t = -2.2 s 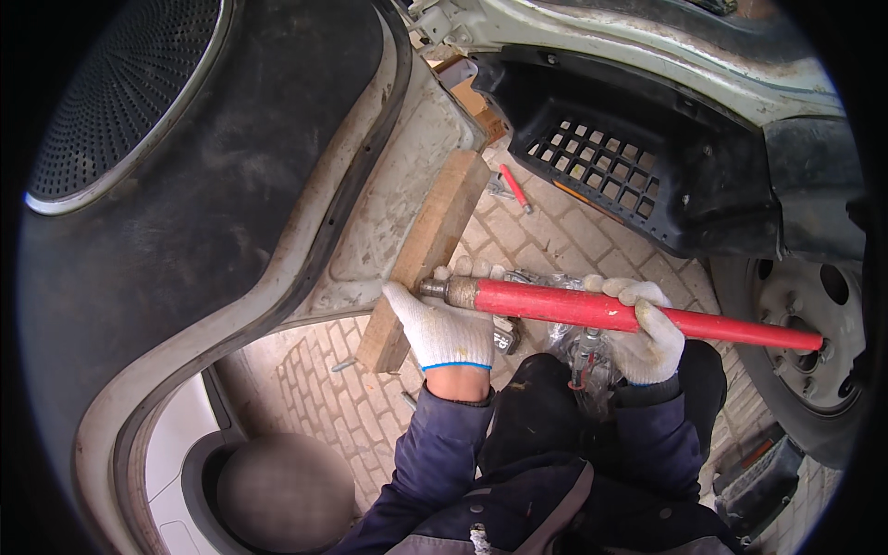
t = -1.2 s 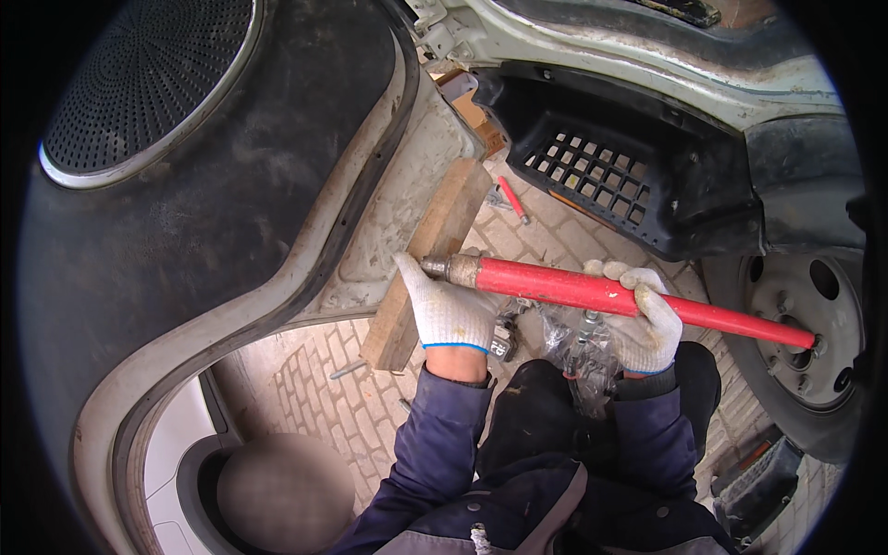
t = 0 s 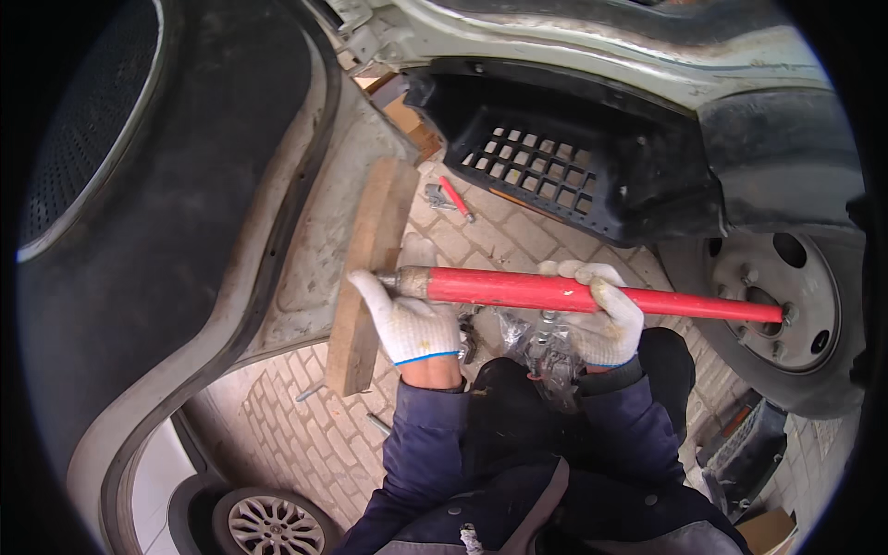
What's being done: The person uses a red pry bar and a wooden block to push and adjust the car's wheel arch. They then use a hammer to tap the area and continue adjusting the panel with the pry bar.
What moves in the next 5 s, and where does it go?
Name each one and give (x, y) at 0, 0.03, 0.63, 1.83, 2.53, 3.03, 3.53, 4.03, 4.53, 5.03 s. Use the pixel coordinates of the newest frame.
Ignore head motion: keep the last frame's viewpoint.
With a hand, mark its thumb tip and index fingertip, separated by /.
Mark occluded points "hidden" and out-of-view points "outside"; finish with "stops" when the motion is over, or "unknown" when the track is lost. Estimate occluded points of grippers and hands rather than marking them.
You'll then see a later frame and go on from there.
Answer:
long red hydraulic ram: (576, 294) (583, 297) (602, 296) (612, 306) (611, 298) (609, 298) stops
wooden block: (370, 271) (366, 268) (341, 268) (341, 258) (344, 259) (321, 248) (322, 245) (328, 246) (331, 246) (322, 248)
left hand: (349, 277)/(374, 246) (347, 276)/(373, 245) (350, 269)/(379, 242) (347, 269)/(378, 235) (349, 262)/(381, 238) (325, 258)/(370, 230) (319, 260)/(367, 233) (319, 259)/(370, 237) (315, 262)/(362, 240) (310, 262)/(349, 237)
right hand: (597, 290)/(581, 281) (594, 290)/(580, 281) (562, 289)/(549, 271) (548, 299)/(545, 273) (591, 276)/(575, 268) (570, 278)/(555, 268) (534, 293)/(534, 267) (545, 285)/(535, 275) (548, 330)/(542, 277) (540, 317)/(544, 275)

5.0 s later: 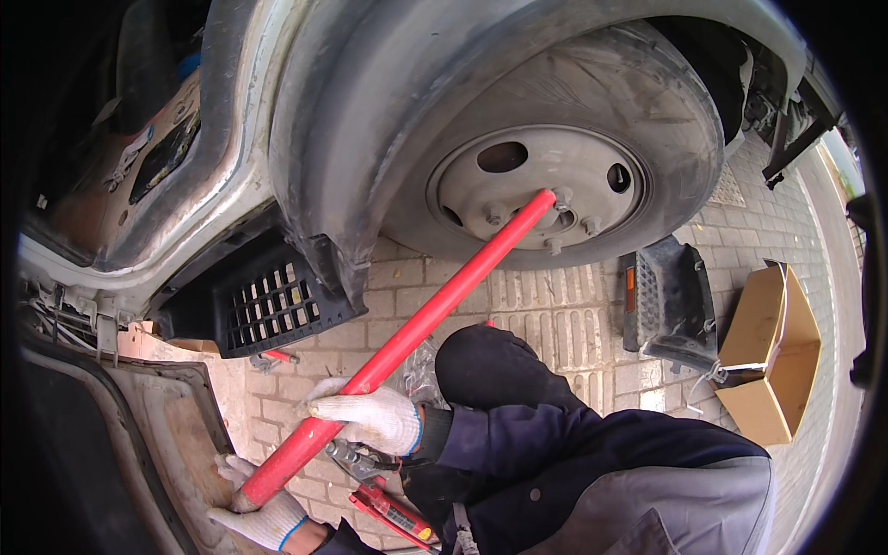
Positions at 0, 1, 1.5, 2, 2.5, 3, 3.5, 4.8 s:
long red hydraulic ram: (390, 357) (344, 401) (342, 403) (336, 408) (334, 409) (335, 406) (328, 394) (328, 404)
wooden block: (209, 483) (235, 479) (236, 478) (241, 481) (235, 485) (227, 498) (232, 523) (232, 523)
red hydraulic hand pump with lever: (391, 513) (391, 513) (391, 513) (391, 513) (391, 513) (391, 513) (391, 513) (390, 477)
left hand: (205, 502)/(214, 464) (225, 522)/(221, 463) outside/(269, 522) (324, 547)/(319, 530) (282, 538)/(268, 546) (277, 540)/(263, 551) outside (380, 474)/(379, 475)
right hand: (335, 435)/(308, 406) (331, 415)/(311, 405) (336, 416)/(313, 401) (338, 414)/(314, 401) (336, 409)/(311, 397) (341, 404)/(315, 393) (332, 386)/(308, 378) (323, 399)/(307, 393)

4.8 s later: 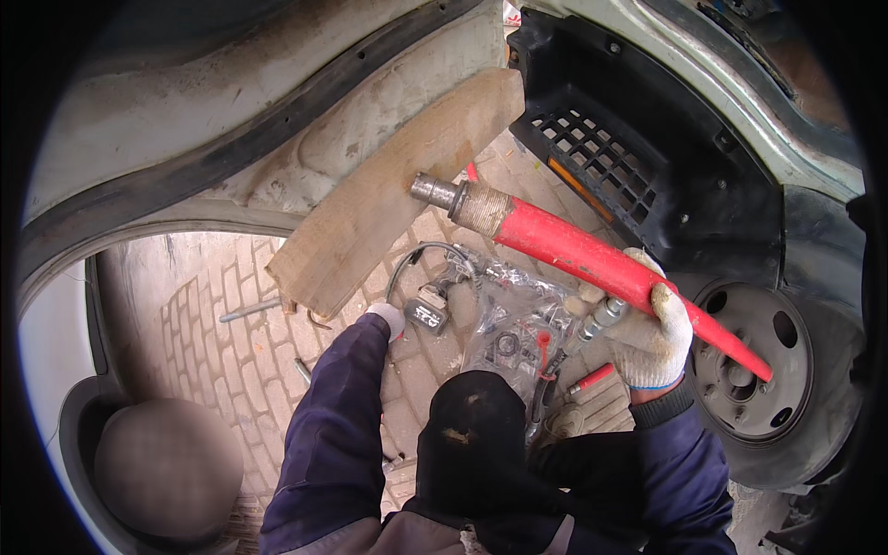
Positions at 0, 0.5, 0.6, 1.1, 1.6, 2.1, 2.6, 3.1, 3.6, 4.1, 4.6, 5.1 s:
long red hydraulic ram: (638, 283) (629, 276) (630, 276) (638, 283) (636, 282) (638, 283) (635, 274) (636, 276) (631, 277) (641, 270) (662, 287) (648, 291)
wooden block: (394, 187) (394, 187) (394, 187) (394, 187) (394, 187) (394, 187) (394, 187) (394, 187) (394, 187) (394, 187) (411, 163) (405, 168)
red hydraulic hand pump with lever: (395, 337) (367, 322) (368, 321) (380, 350) (370, 363) (374, 356) (370, 361) (371, 364) (372, 356) (377, 367) stops
left hand: (396, 326)/(391, 324) (397, 327)/(390, 320) (397, 328)/(392, 324) (381, 347)/(362, 317) (337, 379)/(335, 380) (367, 396)/(351, 390) (351, 393)/(336, 382) (340, 387)/(329, 376) (362, 402)/(343, 387) (179, 249)/(217, 206) (273, 226)/(266, 199) (293, 237)/(288, 211)
right hand: (667, 283)/(616, 248) (670, 279)/(621, 245) (669, 283)/(619, 246) (666, 282)/(616, 245) (658, 282)/(616, 246) (661, 280)/(616, 243) (662, 274)/(622, 240) (659, 277)/(618, 240) (650, 268)/(612, 236) (646, 256)/(619, 221) (637, 262)/(609, 246) (634, 264)/(611, 254)

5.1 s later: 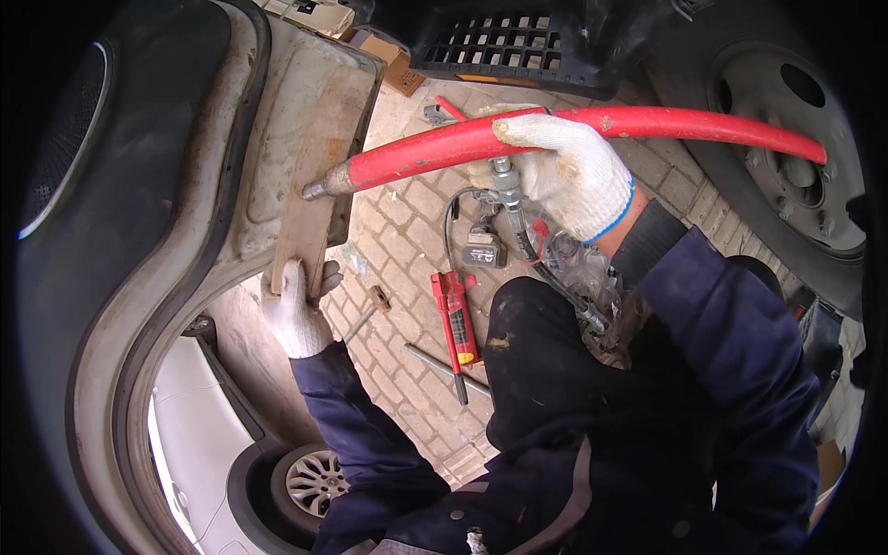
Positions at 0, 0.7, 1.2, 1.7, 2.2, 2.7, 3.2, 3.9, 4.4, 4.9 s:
long red hydraulic ram: (555, 128) (542, 133) (577, 188) (565, 151) (568, 145) (564, 133) (566, 130) (564, 123) (558, 124) (557, 125)
wooden block: (318, 180) (320, 187) (382, 230) (358, 175) stops
left hand: (289, 260)/(292, 246) (299, 266)/(293, 263) (361, 293)/(337, 284) (355, 242)/(330, 245) (350, 232)/(331, 253) (350, 229)/(342, 254) (357, 228)/(342, 253) (462, 352)/(445, 357) (429, 360)/(426, 362) (480, 366)/(473, 374)
right hand: (509, 116)/(488, 123) (508, 123)/(484, 130) (532, 185)/(511, 193) (525, 144)/(504, 157) (526, 139)/(509, 140) (524, 120)/(511, 125) (524, 113)/(516, 115) (529, 108)/(510, 113) stops

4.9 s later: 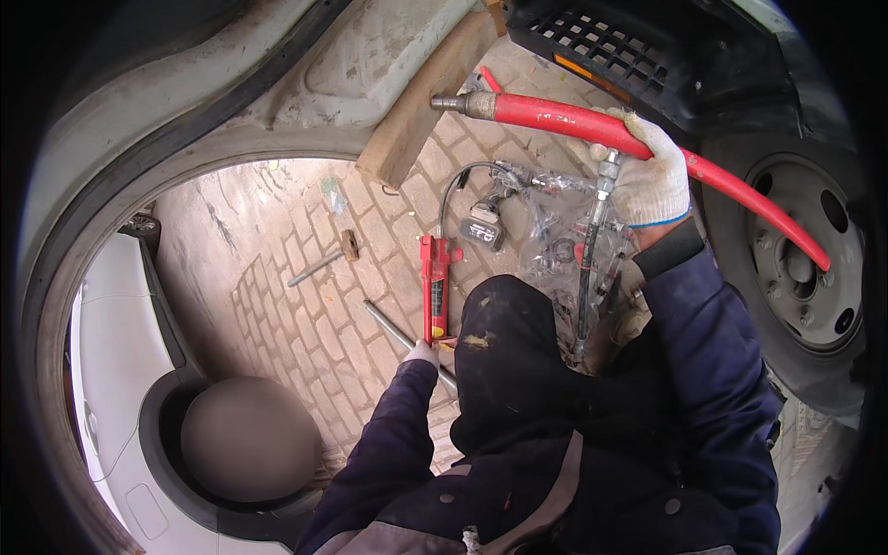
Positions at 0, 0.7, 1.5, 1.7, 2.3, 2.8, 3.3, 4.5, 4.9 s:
long red hydraulic ram: (647, 143) (652, 146) (649, 154) (658, 157) (650, 154) stops
left hand: (437, 343)/(425, 350) (434, 344)/(419, 344) (419, 340)/(409, 332) (402, 321)/(396, 304) (402, 333)/(394, 331) (425, 342)/(413, 341) (431, 350)/(414, 347) (413, 338)/(399, 335) (442, 345)/(426, 348)
right hand: (633, 118)/(612, 113) (631, 119)/(604, 116) (619, 121)/(601, 119) (613, 121)/(597, 118) (629, 125)/(606, 119) (632, 124)/(602, 120) stops

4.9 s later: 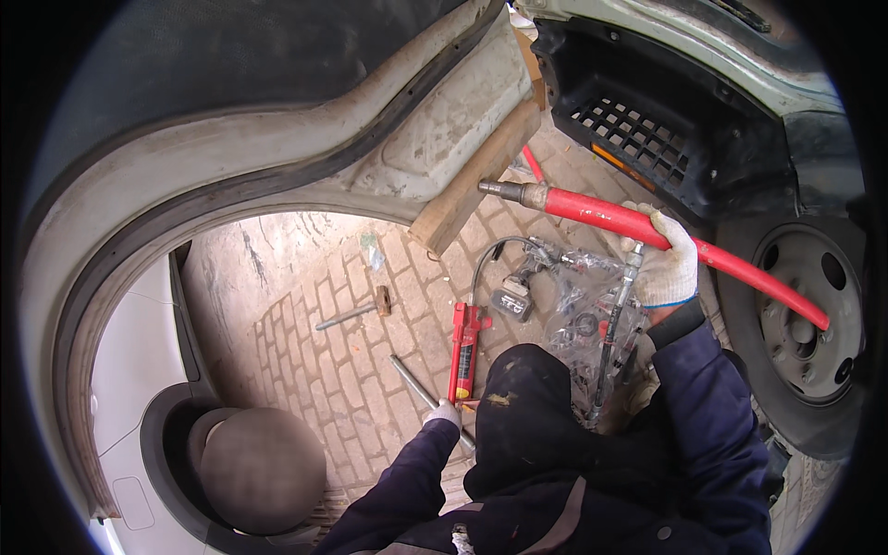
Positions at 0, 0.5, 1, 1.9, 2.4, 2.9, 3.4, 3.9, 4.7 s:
left hand: (461, 406)/(445, 406) (447, 405)/(432, 404) (439, 395)/(424, 394) (445, 401)/(430, 401) (443, 398)/(429, 397) (461, 401)/(445, 407) (450, 403)/(435, 404) (446, 395)/(430, 395) (449, 394)/(434, 397)

